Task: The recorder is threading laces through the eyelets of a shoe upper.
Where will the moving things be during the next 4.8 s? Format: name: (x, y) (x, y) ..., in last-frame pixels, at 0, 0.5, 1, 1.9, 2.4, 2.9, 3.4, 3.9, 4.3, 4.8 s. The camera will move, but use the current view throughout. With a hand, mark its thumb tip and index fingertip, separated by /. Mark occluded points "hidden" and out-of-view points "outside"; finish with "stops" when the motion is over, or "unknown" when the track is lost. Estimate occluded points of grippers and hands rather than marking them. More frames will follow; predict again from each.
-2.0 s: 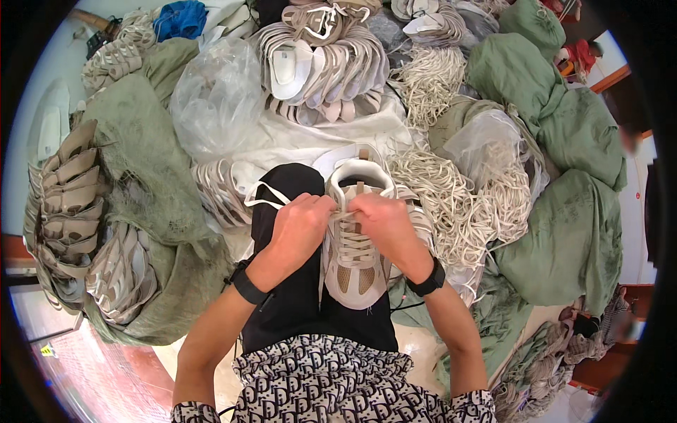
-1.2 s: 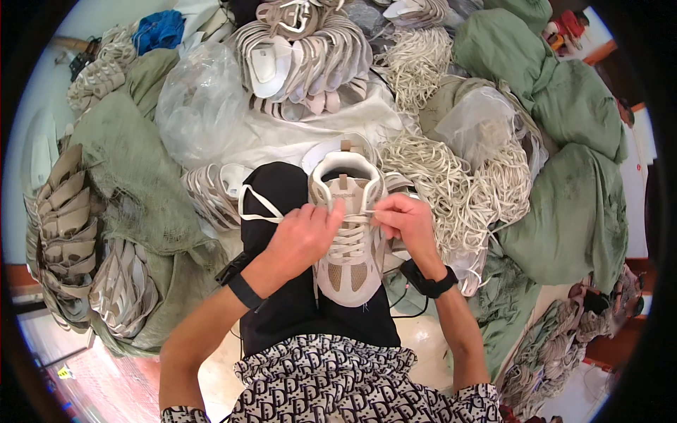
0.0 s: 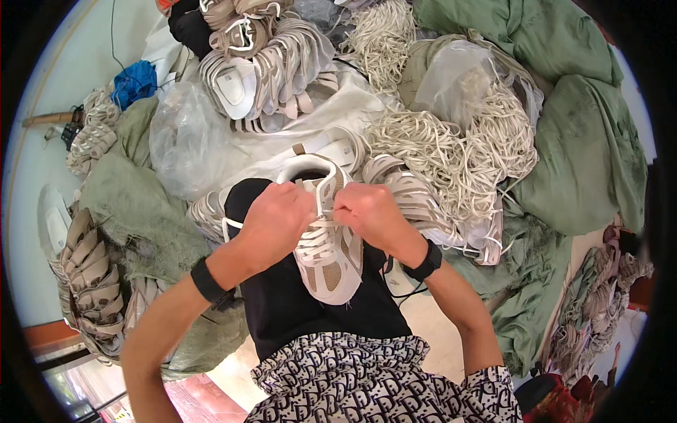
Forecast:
beige and white shoe upper: (323, 227) (322, 228) (322, 226) (306, 227) (316, 223) stops
cream flat shoelace: (316, 240) (323, 241) (316, 236) (302, 228) (315, 219) (314, 220) (319, 230) (313, 233) (303, 241) (313, 236)
left hand: (308, 222)/(308, 215) (320, 207)/(320, 208) (320, 209)/(317, 211) (248, 193)/(261, 187) (155, 189)/(158, 179) (275, 171)/(282, 166) (292, 236)/(293, 225) (259, 198)/(266, 200) (281, 214)/(280, 212) (288, 222)/(287, 219)
right hand: (340, 208)/(346, 208) (338, 209)/(343, 208) (340, 209)/(332, 186) (341, 198)/(342, 195) (485, 103)/(476, 103) (490, 108)/(481, 110) (472, 124)/(463, 125) (349, 195)/(343, 188) (315, 234)/(309, 227) (324, 233)/(320, 229)

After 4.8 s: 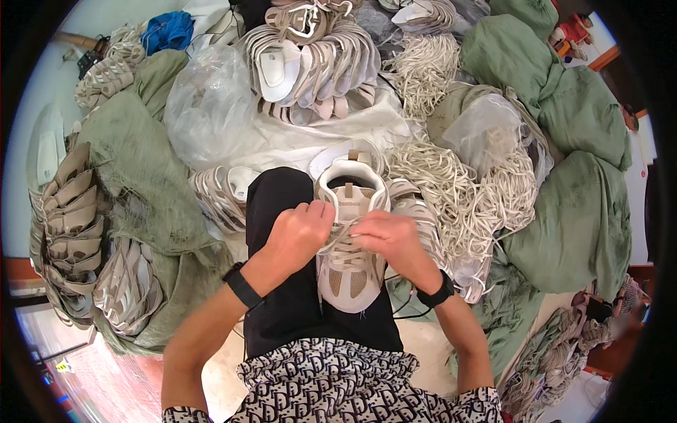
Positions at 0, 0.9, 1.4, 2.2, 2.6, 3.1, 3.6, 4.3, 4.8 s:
beige and white shoe upper: (351, 235) (350, 236) (355, 235) (347, 238) (352, 237) (354, 237) (364, 232) (407, 231) (503, 270)
cream flat shoelace: (345, 243) (345, 242) (350, 240) (336, 245) (348, 244) (351, 244) (361, 234) (408, 239) (515, 289)
left hand: (318, 222)/(320, 220) (321, 216)/(315, 211) (332, 213)/(337, 207) (321, 213)/(323, 212) (354, 201)/(355, 199) (357, 209)/(359, 209) (318, 162)/(319, 159) (250, 145)/(250, 143) (329, 196)/(334, 187)
right hand: (359, 243)/(356, 238) (374, 222)/(377, 221) (374, 213)/(378, 215) (358, 215)/(361, 214) (374, 218)/(377, 217) (378, 221)/(383, 220) (405, 213)/(399, 187) (441, 231)/(436, 205) (522, 254)/(514, 247)

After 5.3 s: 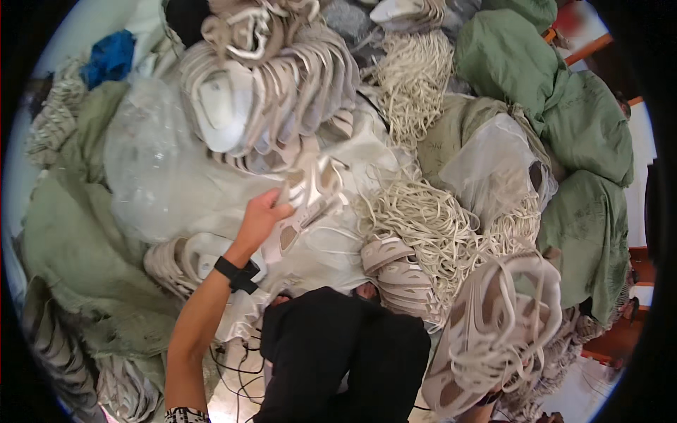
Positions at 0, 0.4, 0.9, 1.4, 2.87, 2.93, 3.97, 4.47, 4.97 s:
beige and white shoe upper: (495, 333) (435, 322) hidden hidden hidden hidden hidden hidden hidden
cream flat shoelace: (493, 357) (437, 316) hidden hidden hidden hidden hidden hidden hidden
beige and white shoe upper: (307, 201) (74, 262) (365, 418) outside (366, 372) (366, 371) (359, 379) stops
cream flat shoelace: hidden hidden hidden hidden (458, 269) (459, 271) (530, 417) (202, 270) (321, 388)
left hand: (288, 209)/(292, 198) (62, 268)/(62, 212) (273, 417)/(264, 372) (303, 390)/(318, 351) (349, 359)/(354, 330) (345, 359)/(355, 331) outside unknown
right hand: (508, 328)/(513, 314) (487, 316)/(484, 265) (414, 379)/(388, 345) outside (456, 279)/(456, 280) (459, 282)/(458, 285) (613, 341)/(619, 334) (382, 307)/(388, 289) (542, 306)/(543, 305)

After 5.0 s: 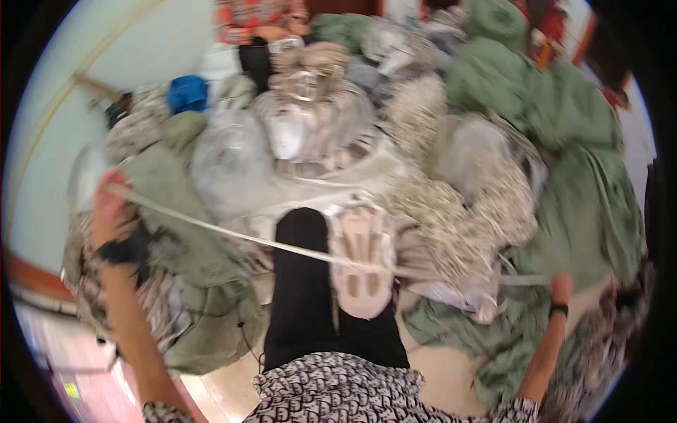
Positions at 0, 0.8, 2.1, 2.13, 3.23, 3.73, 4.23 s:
beige and white shoe upper: (363, 260) (363, 260) (353, 253) stops
cream flat shoelace: (333, 259) (353, 309) (375, 333) stops
left hand: (91, 179)/(96, 177) (409, 325)/(409, 324) (362, 319)/(366, 293) (361, 318)/(366, 293) (359, 319)/(365, 295) (360, 316)/(366, 294) (356, 320)/(361, 299)
right hand: (545, 275)/(546, 274) (454, 204)/(443, 184) (371, 272)/(371, 268) (371, 272)/(372, 268) (364, 269)/(366, 267) (369, 267)/(370, 268) (365, 271)/(363, 269)

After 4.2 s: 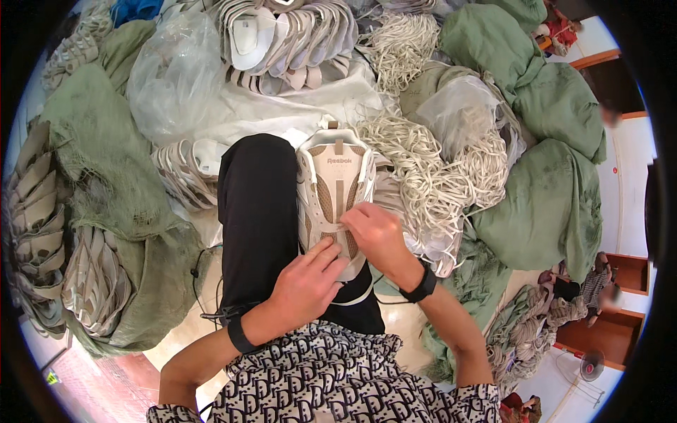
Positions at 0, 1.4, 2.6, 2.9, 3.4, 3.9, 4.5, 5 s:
beige and white shoe upper: (336, 203) hidden (349, 211) (365, 228) (392, 241) (419, 264) (432, 299) outside
cream flat shoelace: (354, 300) hidden (341, 221) (353, 228) (376, 244) (428, 288) (531, 317) hidden
left hand: (336, 283)/(345, 260) (368, 186)/(364, 182) (35, 204)/(37, 180) (34, 201)/(36, 179) unknown
right hand: (351, 223)/(349, 221) (365, 196)/(368, 201) (437, 225)/(435, 215) (522, 235)/(522, 233) (547, 238)/(546, 224) (635, 219)/(636, 203) unknown

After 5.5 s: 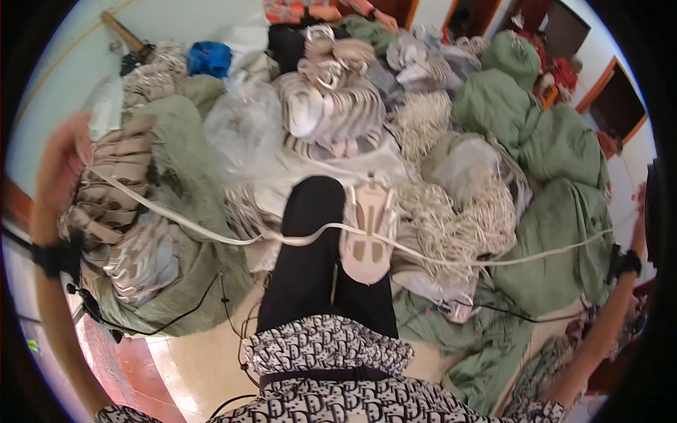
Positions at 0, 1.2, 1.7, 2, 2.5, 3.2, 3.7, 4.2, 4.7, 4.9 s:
beige and white shoe upper: (368, 232) (363, 237) (359, 238) (360, 236) (358, 235) (355, 237) (356, 238) (359, 238) (364, 231) (366, 232)
cream flat shoelace: (368, 234) (345, 247) (344, 247) (353, 244) (350, 244) (345, 246) (344, 250) (349, 250) (363, 247) (369, 248)
left hand: (73, 124)/(87, 124) (335, 247)/(335, 247) (336, 250)/(336, 246) (340, 246)/(348, 232) (338, 247)/(341, 233) (335, 255)/(331, 241) (338, 252)/(330, 247) (342, 252)/(338, 243) (355, 247)/(356, 245) (371, 233)/(371, 236)

